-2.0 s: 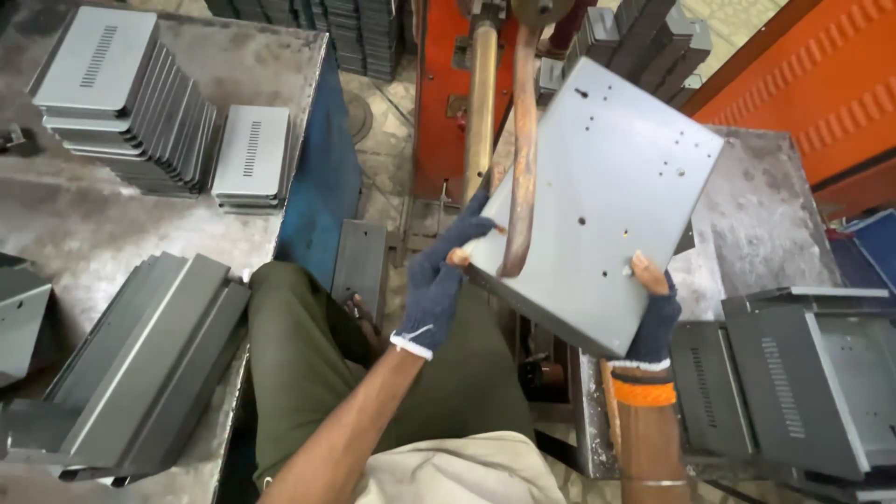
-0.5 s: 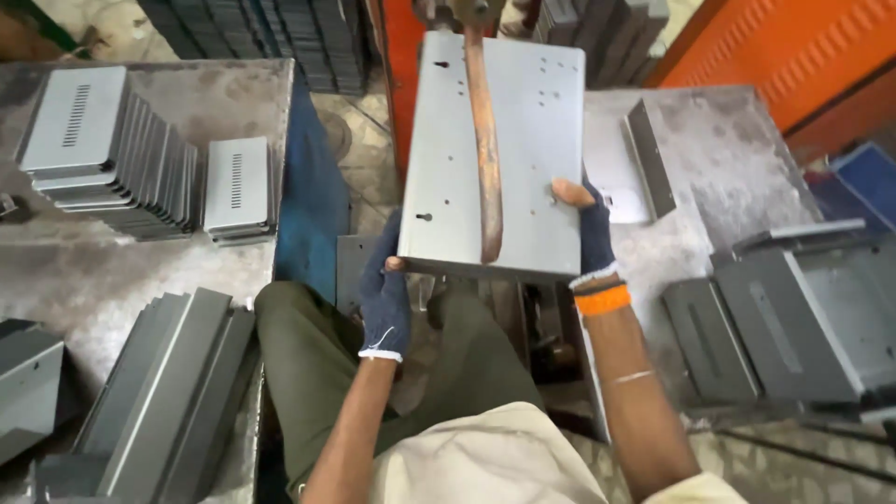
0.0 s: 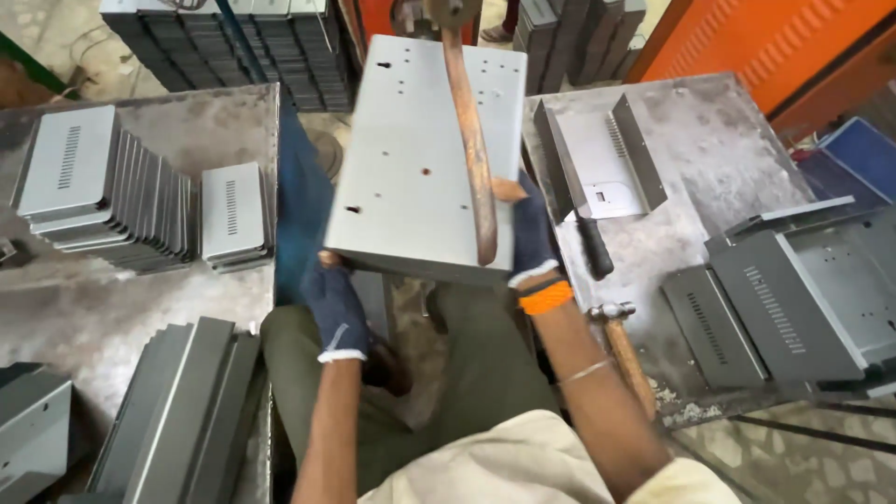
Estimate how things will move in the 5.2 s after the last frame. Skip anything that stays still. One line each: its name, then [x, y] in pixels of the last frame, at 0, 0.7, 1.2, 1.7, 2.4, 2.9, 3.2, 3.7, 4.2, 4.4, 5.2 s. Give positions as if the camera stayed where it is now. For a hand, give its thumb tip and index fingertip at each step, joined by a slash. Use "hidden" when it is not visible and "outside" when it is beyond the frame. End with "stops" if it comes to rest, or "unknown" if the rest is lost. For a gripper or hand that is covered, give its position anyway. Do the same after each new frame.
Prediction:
gray metal enclosure with vented end: [428, 157] [493, 246] [512, 237] [534, 227] [564, 237] [560, 234] [565, 220] [546, 207] [546, 259] [456, 327] [517, 332]
left hand: [331, 259]/[339, 244] [433, 242]/[399, 245] [458, 233]/[428, 195] [467, 250]/[438, 191] [470, 278]/[446, 214] [469, 288]/[444, 218] [464, 274]/[439, 204] [434, 233]/[436, 188] [345, 256]/[406, 232] [347, 310]/[379, 309] [421, 304]/[418, 348]
right hand: [501, 192]/[500, 166] [530, 260]/[545, 256] [492, 193]/[506, 206] [496, 190]/[521, 218] [520, 217]/[544, 228] [516, 220]/[542, 236] [515, 206]/[538, 218] [499, 187]/[520, 196] [498, 232]/[535, 265] [533, 262]/[549, 314] [601, 299]/[611, 291]

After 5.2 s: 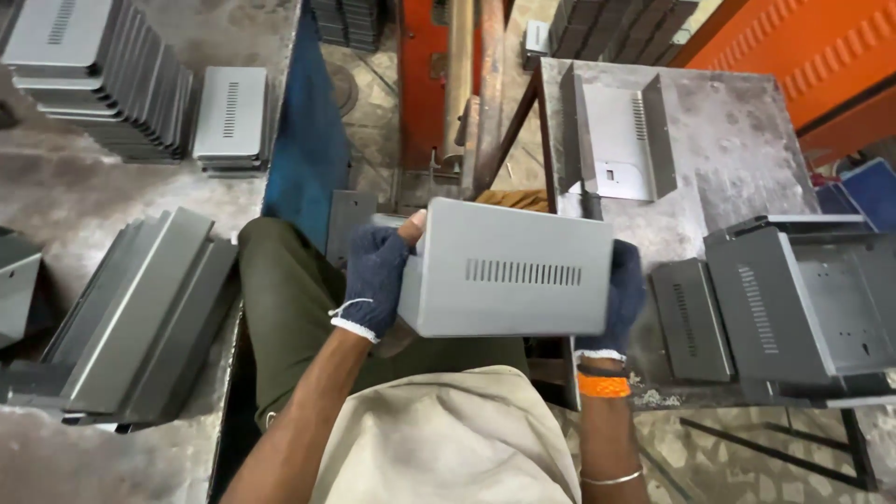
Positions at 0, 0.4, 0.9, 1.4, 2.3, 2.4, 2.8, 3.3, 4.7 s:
gray metal enclosure with vented end: [507, 270] [445, 271] [460, 271] [485, 259] [471, 254] [451, 262] [390, 244] [356, 104] [360, 128]
wood-handled ball-peen hammer: [598, 316] [600, 314] [611, 339] [567, 435] [535, 370] [566, 326] [601, 288] [611, 293] [611, 293]
left hand: [418, 219]/[407, 262] [437, 227]/[430, 270] [447, 225]/[442, 267] [434, 228]/[425, 281] [421, 228]/[416, 281] [417, 226]/[417, 273] [424, 207]/[413, 243] [447, 125]/[425, 126] [444, 140]/[427, 142]
right hand: [595, 256]/[606, 252] [594, 298]/[609, 292] [576, 317]/[582, 315] [522, 414]/[553, 378] [507, 342]/[522, 327] [550, 308]/[559, 297] [589, 268]/[594, 251] [468, 194]/[495, 129] [472, 202]/[495, 138]

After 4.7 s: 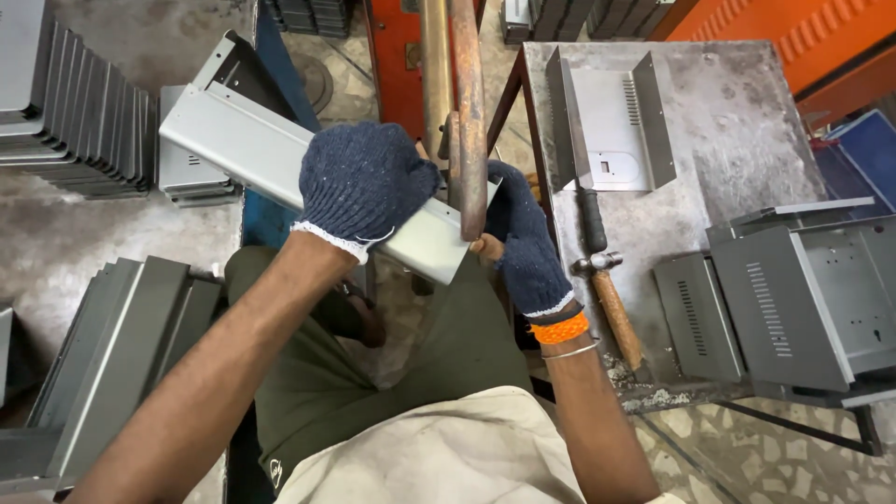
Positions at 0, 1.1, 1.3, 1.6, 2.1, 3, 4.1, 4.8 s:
gray metal enclosure with vented end: [325, 168] [336, 154] [339, 163] [333, 172] [358, 304] [402, 309] [509, 354] outside
wood-handled ball-peen hammer: [612, 308] [612, 308] [612, 308] [612, 308] [597, 282] [603, 369] [621, 306] [607, 299]
left hand: [421, 172]/[403, 173] [441, 150]/[421, 144] [442, 151]/[423, 151] [432, 166]/[411, 162] [417, 235]/[404, 271] [440, 246]/[432, 276] [528, 292]/[504, 336] [821, 464]/[825, 409]
right hand: [458, 241]/[477, 165] [574, 166]/[496, 148] [569, 164]/[488, 152] [531, 185]/[480, 168] [590, 279]/[602, 272] [606, 356]/[594, 349] [635, 307]/[633, 270] outside

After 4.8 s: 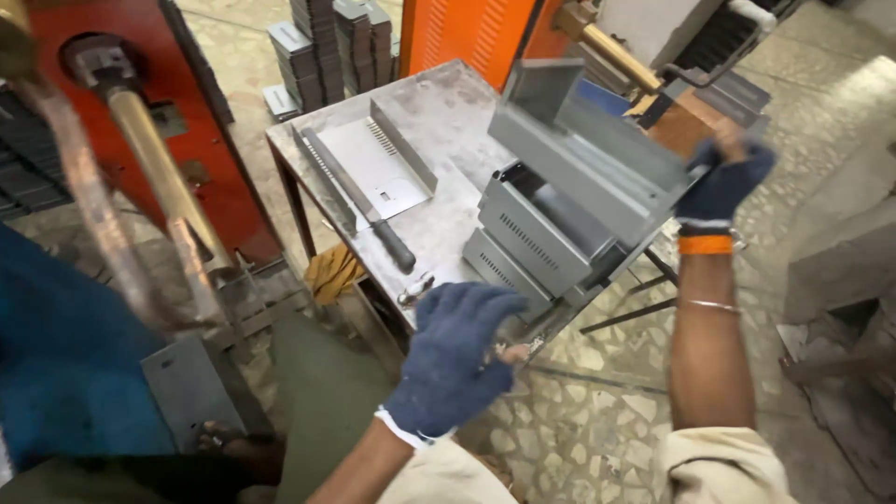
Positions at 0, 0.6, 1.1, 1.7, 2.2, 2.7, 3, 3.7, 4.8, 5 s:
gray metal enclosure with vented end: [595, 147] [474, 229] stops
gray bent sheet-metal chassis with holes: hidden hidden outside outside [55, 343] [55, 367] [34, 432] [334, 152] [265, 271] [270, 269]
small gray vented end panel: outside outside outside outside outside outside outside [146, 448] [214, 370] [207, 362]
left hand: [526, 350]/[526, 308] [375, 322]/[383, 312] outside outside outside outside outside [65, 497]/[130, 424] [165, 377]/[227, 361] [160, 355]/[230, 357]
right hand: [723, 128]/[722, 165] [455, 267]/[474, 276] [189, 449]/[221, 425] outside [131, 369]/[157, 309] [138, 393]/[164, 336] [139, 452]/[181, 382] [404, 220]/[414, 197] [308, 342]/[304, 322] [314, 338]/[310, 314]

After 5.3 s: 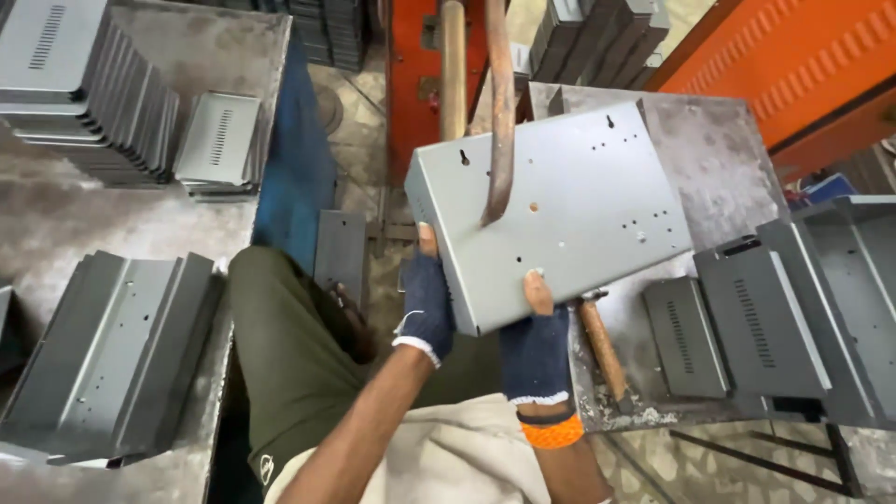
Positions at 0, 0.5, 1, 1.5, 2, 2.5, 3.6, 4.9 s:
gray bent sheet-metal chassis with holes: [553, 213] [558, 171] [560, 144] [558, 145] [573, 150] [544, 173] [534, 137] [541, 134]
small gray vented end panel: [437, 241] [441, 200] [442, 174] [441, 172] [451, 175] [462, 264] [502, 253] [513, 258]
left hand: [430, 220]/[443, 237] [487, 300]/[425, 183] [482, 264]/[422, 148] [479, 258]/[420, 144] [476, 257]/[430, 143] [409, 174]/[391, 142] [427, 201]/[446, 186] [443, 209]/[455, 184]
right hand: [529, 281]/[523, 261] [548, 251]/[523, 221] [532, 195]/[535, 197] [531, 191]/[531, 195] [532, 194]/[536, 194] [570, 240]/[568, 228] [588, 206]/[583, 193] [605, 209]/[590, 199]

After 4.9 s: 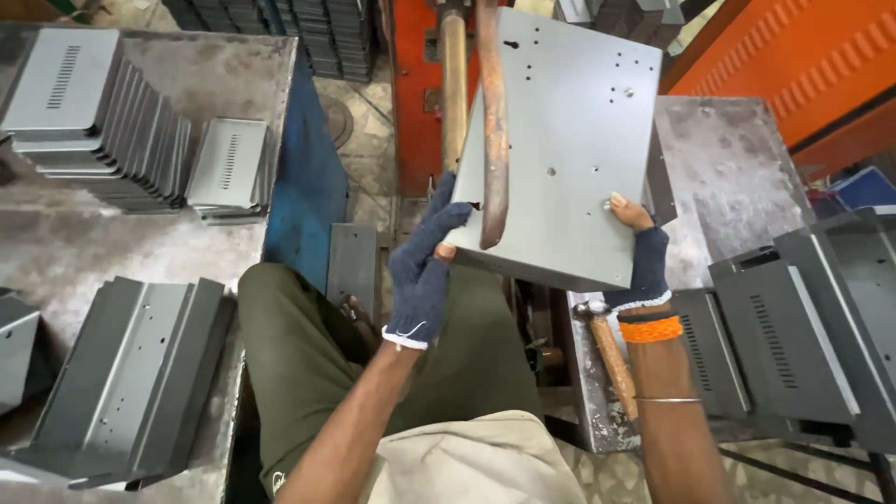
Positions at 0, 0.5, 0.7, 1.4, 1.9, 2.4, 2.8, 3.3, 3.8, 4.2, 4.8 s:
gray bent sheet-metal chassis with holes: [553, 147] [558, 156] [560, 165] [544, 141] [530, 142] [500, 145] [467, 134] [458, 132] [500, 254] [555, 220] [581, 206]
small gray vented end panel: [529, 272] [522, 277] [524, 283] [547, 257] [523, 262] [481, 265] [443, 253] [427, 245] [447, 254] [455, 227] [461, 241]
left hand: [458, 230]/[469, 205] [450, 224]/[464, 206] [451, 228]/[465, 211] [491, 247]/[471, 204] [467, 252]/[429, 195] [416, 249]/[394, 206] [375, 234]/[357, 200] [366, 223]/[349, 195] [464, 213]/[424, 177] [482, 235]/[457, 164] [483, 259]/[462, 184]
right hand: [621, 216]/[604, 206] [623, 231]/[608, 214] [610, 242]/[598, 221] [624, 170]/[612, 169] [612, 190]/[597, 183] [572, 195]/[559, 192] [540, 193]/[523, 192] [533, 192]/[530, 163] [546, 248]/[576, 226] [534, 184]/[542, 191] [528, 194]/[550, 203]

